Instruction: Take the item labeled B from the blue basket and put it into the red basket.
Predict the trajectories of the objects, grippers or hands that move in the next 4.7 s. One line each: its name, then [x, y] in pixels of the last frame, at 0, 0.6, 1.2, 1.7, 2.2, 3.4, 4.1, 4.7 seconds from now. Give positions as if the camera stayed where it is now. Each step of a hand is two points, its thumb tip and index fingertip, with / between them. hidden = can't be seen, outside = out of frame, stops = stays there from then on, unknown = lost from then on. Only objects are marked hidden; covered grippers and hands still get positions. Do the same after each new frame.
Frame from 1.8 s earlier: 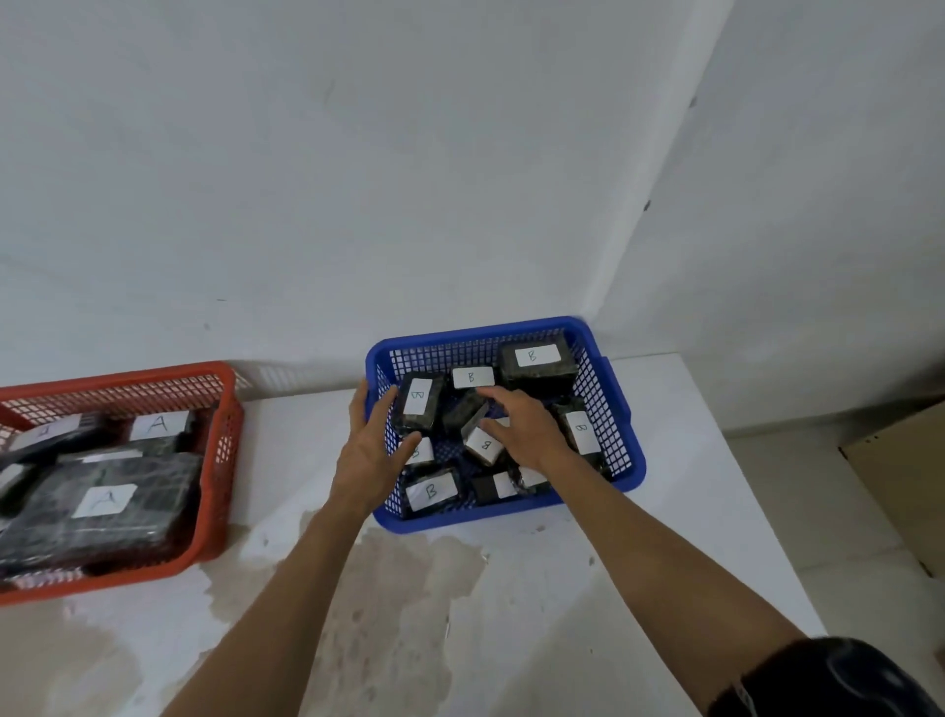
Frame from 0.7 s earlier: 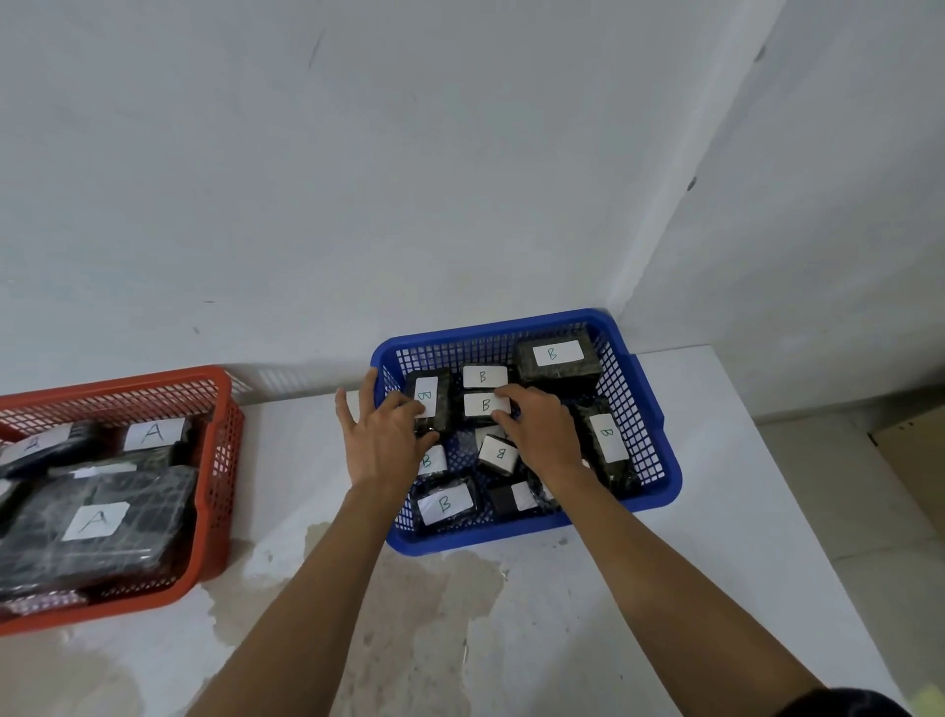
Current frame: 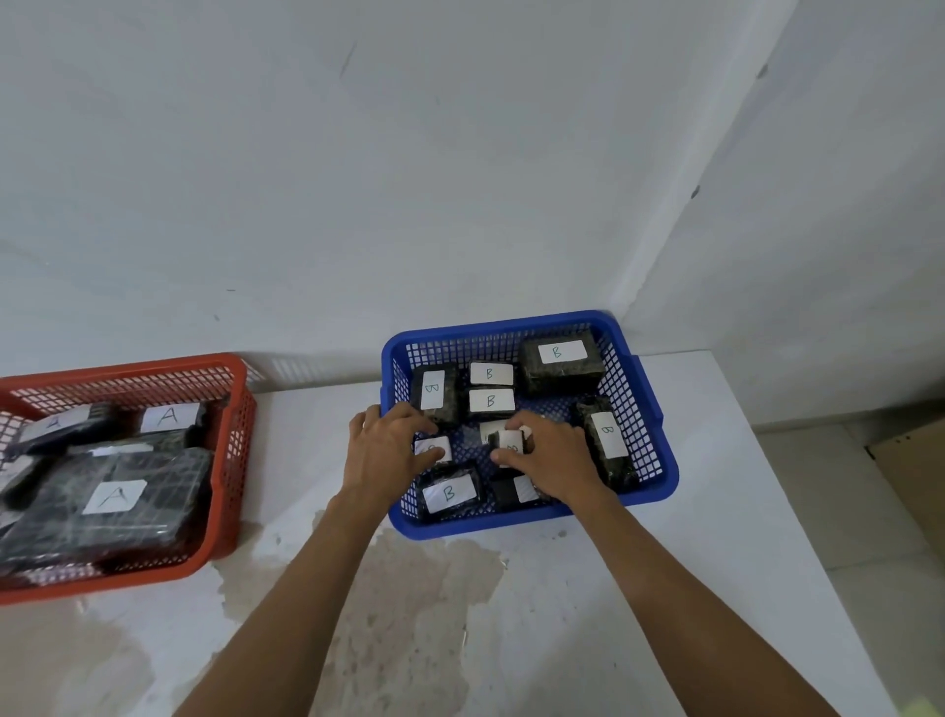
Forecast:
small black block labeled B: [508, 444] [484, 440] [482, 433] [488, 434] [488, 434] [488, 434] [493, 433] [497, 437]
small olive wrapped block labeled B: [567, 479] [567, 479] [567, 479] [567, 479] [558, 489] [564, 463] [546, 432] [545, 432]
long black block labeled B: [521, 489] [521, 489] [521, 489] [521, 489] [521, 489] [537, 487] stops
left hand: [442, 444]/[435, 423] [439, 442]/[432, 426] [428, 451]/[406, 390] [413, 459]/[376, 403] [443, 454]/[425, 404] [515, 484]/[513, 463] [495, 446]/[491, 412] [499, 442]/[491, 403]
right hand: [490, 451]/[508, 436] [490, 429]/[507, 445] [488, 428]/[503, 433] [462, 477]/[477, 471] [540, 459]/[534, 450] [557, 451]/[550, 429] [554, 428]/[552, 405] [580, 436]/[593, 410]

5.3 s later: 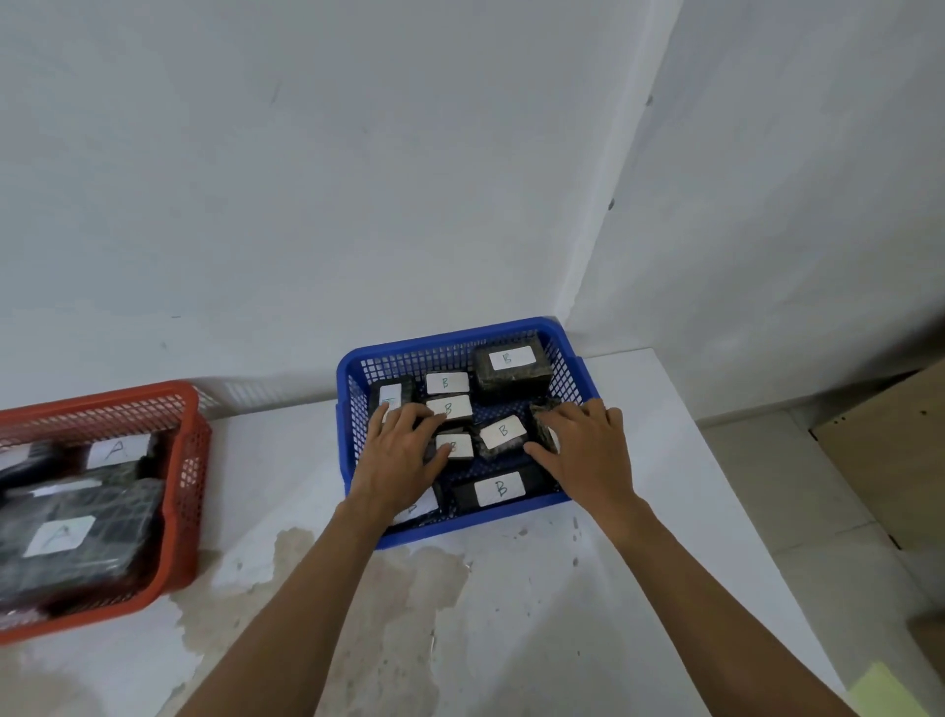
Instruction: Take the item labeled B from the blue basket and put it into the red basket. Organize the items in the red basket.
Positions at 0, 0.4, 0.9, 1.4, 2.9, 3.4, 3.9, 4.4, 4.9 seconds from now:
large gray wrapped package labeled A: [59, 540] [59, 540] [59, 540] [61, 535] [190, 412] [185, 413] stops
long olive wrapped block labeled A: [68, 485] [68, 485] [68, 485] [68, 485] [77, 497] [56, 517] [34, 501] [70, 552] [72, 552]
left hand: [448, 445]/[440, 418] [290, 487]/[299, 464] outside outside [71, 495]/[75, 471] [48, 496]/[32, 504] [18, 485]/[18, 480] [60, 528]/[82, 520] [76, 553]/[87, 511]
right hand: [527, 442]/[544, 419] [358, 465]/[378, 425] [90, 555]/[135, 494] [30, 576]/[116, 497] [191, 424]/[243, 399] [186, 423]/[233, 400] [187, 422]/[234, 400] [187, 420]/[223, 399] [185, 420]/[223, 399]

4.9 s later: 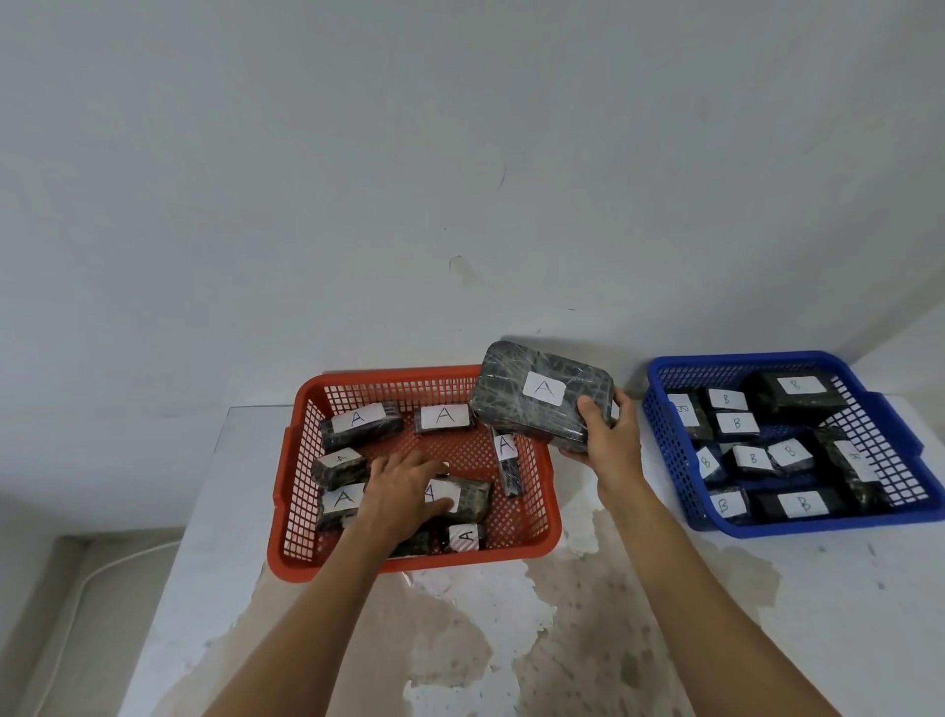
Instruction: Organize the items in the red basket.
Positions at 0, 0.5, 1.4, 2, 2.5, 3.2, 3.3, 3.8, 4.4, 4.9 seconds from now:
large gray wrapped package labeled A: [543, 392] [545, 387] [608, 394] [555, 398] [573, 393] [528, 385] [506, 391] [445, 415] [438, 421] [427, 413]
thin gray wrapped stick labeled A: [505, 449] [505, 449] [485, 415] [388, 506] stops
flat black block labeled A: [444, 418] [444, 418] [444, 418] [444, 418] [446, 416] [416, 423] [398, 425] [346, 434] [371, 444] [458, 426]
left hand: [453, 498]/[445, 464] [470, 467]/[457, 449] [485, 402]/[484, 402] [398, 491]/[406, 487] [439, 429]/[434, 403] [416, 443]/[409, 407] [399, 446]/[391, 408] [343, 461]/[333, 419] [372, 468]/[365, 425] [340, 424]/[321, 396]
right hand: [579, 397]/[601, 384] [582, 395]/[606, 380] [644, 412]/[671, 399] [594, 404]/[617, 388] [613, 407]/[637, 392] [576, 385]/[599, 358] [552, 384]/[574, 355] [491, 398]/[513, 369] [454, 432]/[469, 401] [484, 423]/[485, 405]

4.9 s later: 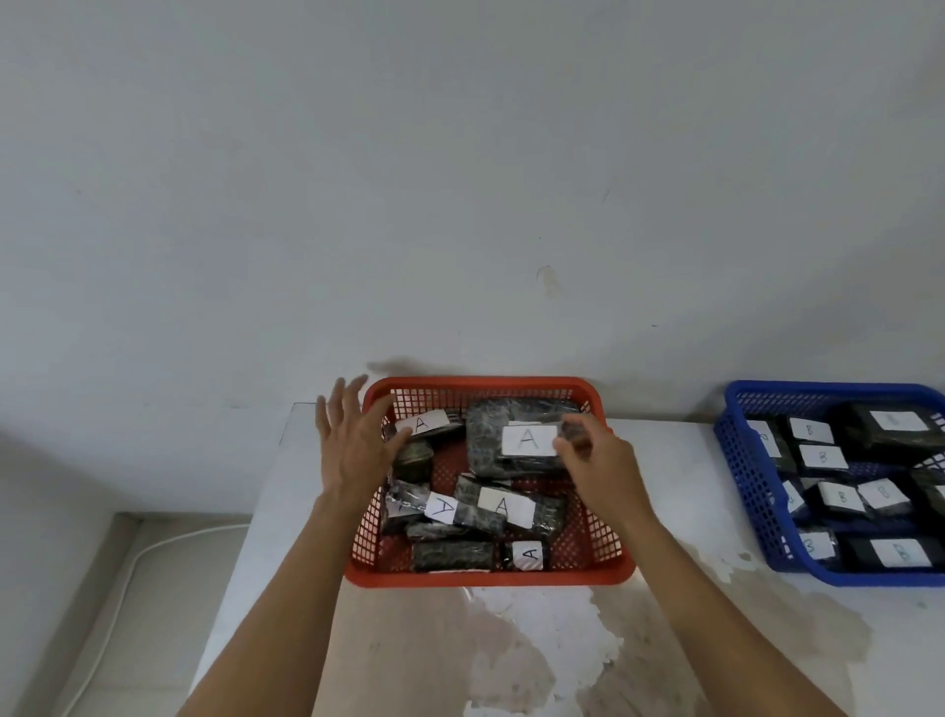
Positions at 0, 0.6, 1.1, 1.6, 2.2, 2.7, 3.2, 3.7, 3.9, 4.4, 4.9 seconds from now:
large gray wrapped package labeled A: [517, 430] [517, 430] [517, 430] [517, 430] [535, 442] [519, 437] stops
thin gray wrapped stick labeled A: [444, 509] [444, 509] [444, 509] [444, 509] [444, 509] [444, 509] [443, 506] [447, 499] [438, 485] [414, 482] [414, 476]
flat black block labeled A: [532, 441] [540, 433] [513, 437] [438, 449] [420, 466] stops
short olive wrapped block labeled A: [413, 460] [413, 460] [408, 464] [384, 442] [376, 446] [413, 445] [495, 481] [527, 482] [544, 486] [566, 531] [565, 512]
left hand: [408, 429]/[390, 399] [408, 429]/[391, 413] [403, 459]/[389, 449] [366, 435]/[359, 440] [353, 439]/[353, 453] [388, 440]/[385, 445] [432, 477]/[436, 468] [442, 512]/[437, 487] [434, 498]/[430, 491] [406, 497]/[393, 474] [402, 493]/[391, 466]
right hand: [557, 439]/[558, 420] [569, 438]/[569, 416] [543, 435]/[541, 415] [458, 434]/[459, 421] [448, 450]/[469, 419] [487, 458]/[496, 407] [491, 483]/[504, 460] [529, 475]/[524, 477] [545, 480]/[539, 467] [566, 510]/[564, 497] [566, 488]/[568, 484]

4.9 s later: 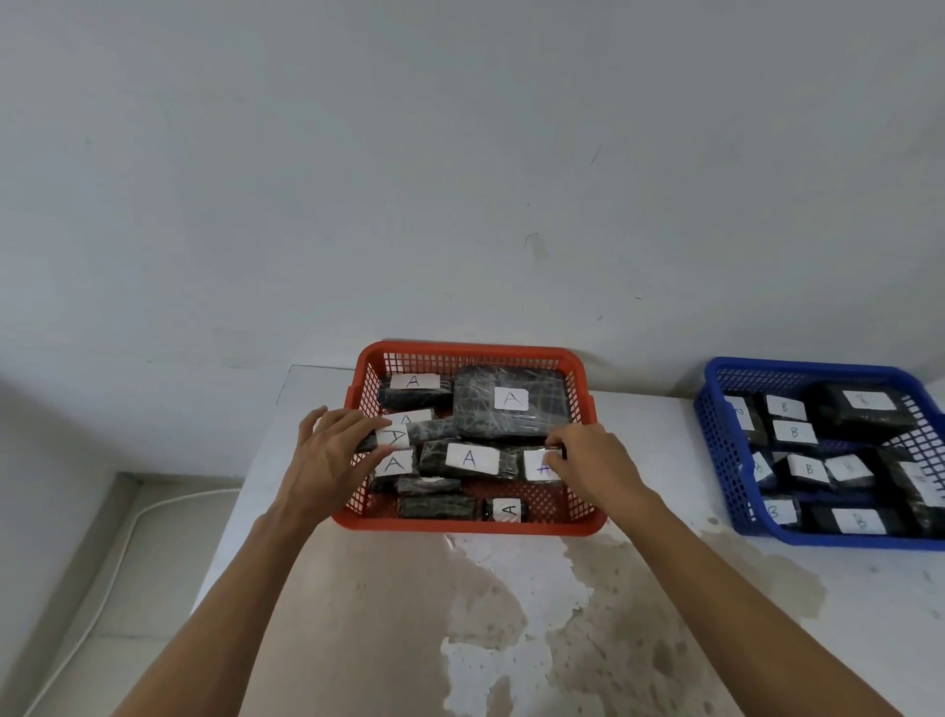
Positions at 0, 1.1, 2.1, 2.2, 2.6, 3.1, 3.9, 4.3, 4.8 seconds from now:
thin gray wrapped stick labeled A: [403, 435] [408, 439] [401, 440] [393, 438] [382, 444] [391, 443] [419, 456] [433, 489] [437, 485]
medium dark wrapped block labeled A: [437, 507] [437, 507] [437, 507] [434, 503] [434, 504] [446, 504] [527, 455] [523, 447] [522, 443]
left hand: [390, 444]/[381, 422] [396, 450]/[386, 426] [389, 449]/[381, 424] [382, 448]/[374, 423] [377, 456]/[370, 430] [382, 457]/[373, 430] [407, 468]/[402, 439] [425, 498]/[423, 467] [423, 486]/[424, 465]
right hand: [546, 448]/[549, 445] [539, 486]/[552, 456] [461, 502]/[460, 481] [444, 504]/[457, 485] [448, 501]/[469, 495] [467, 473]/[477, 498] [554, 444]/[551, 441] [529, 459]/[546, 429] [511, 473]/[511, 467]

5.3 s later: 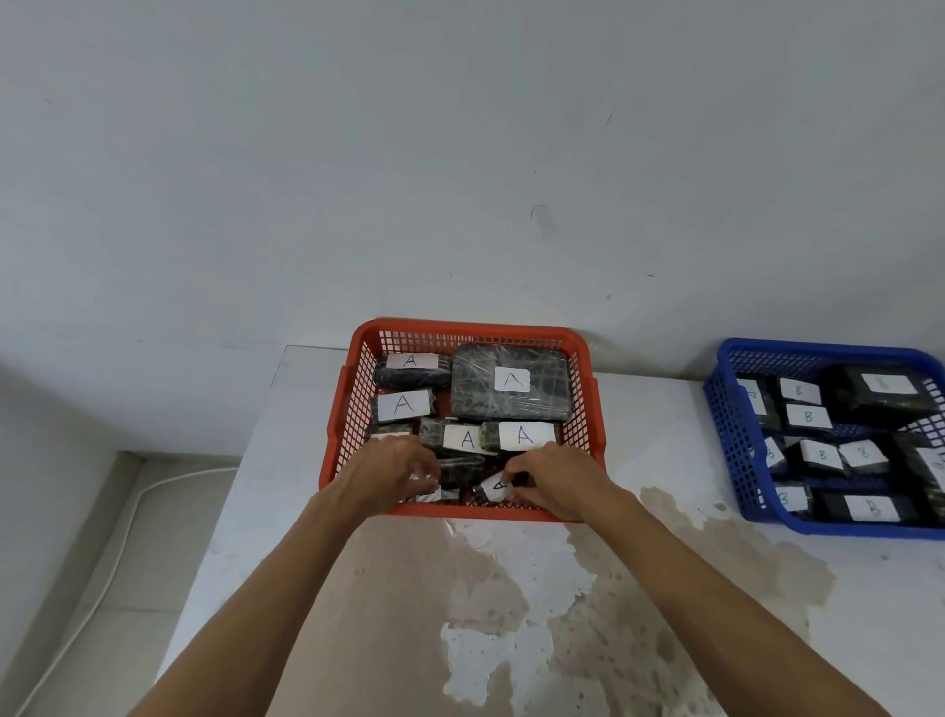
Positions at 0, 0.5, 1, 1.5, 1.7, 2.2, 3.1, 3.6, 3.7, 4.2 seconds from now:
thin gray wrapped stick labeled A: [450, 469] [447, 468] [464, 466] [425, 493] stops
tiny dark block labeled A: [496, 486] [506, 488] [522, 468] [552, 444] [541, 452] [538, 449] [538, 457] [518, 486] [521, 484] [526, 470]
short thin wrapped stick labeled A: [433, 495] [433, 495] [440, 476] [455, 453] [454, 437] [426, 442] [416, 437] [447, 427] [449, 420] [464, 427]
left hand: [440, 481]/[439, 473] [434, 484]/[439, 478] [450, 492]/[461, 474] [457, 462]/[468, 456] [447, 440]/[455, 443] [435, 444]/[436, 451] [415, 486]/[413, 429] [457, 453]/[455, 437] [460, 444]/[456, 435] [464, 450]/[464, 441]
right hand: [504, 489]/[501, 472] [504, 500]/[514, 476] [522, 487]/[534, 473] [548, 455]/[547, 424] [537, 462]/[538, 431] [536, 461]/[534, 445] [538, 464]/[534, 451] [519, 476]/[518, 476] [523, 473]/[520, 474] [529, 461]/[527, 464]

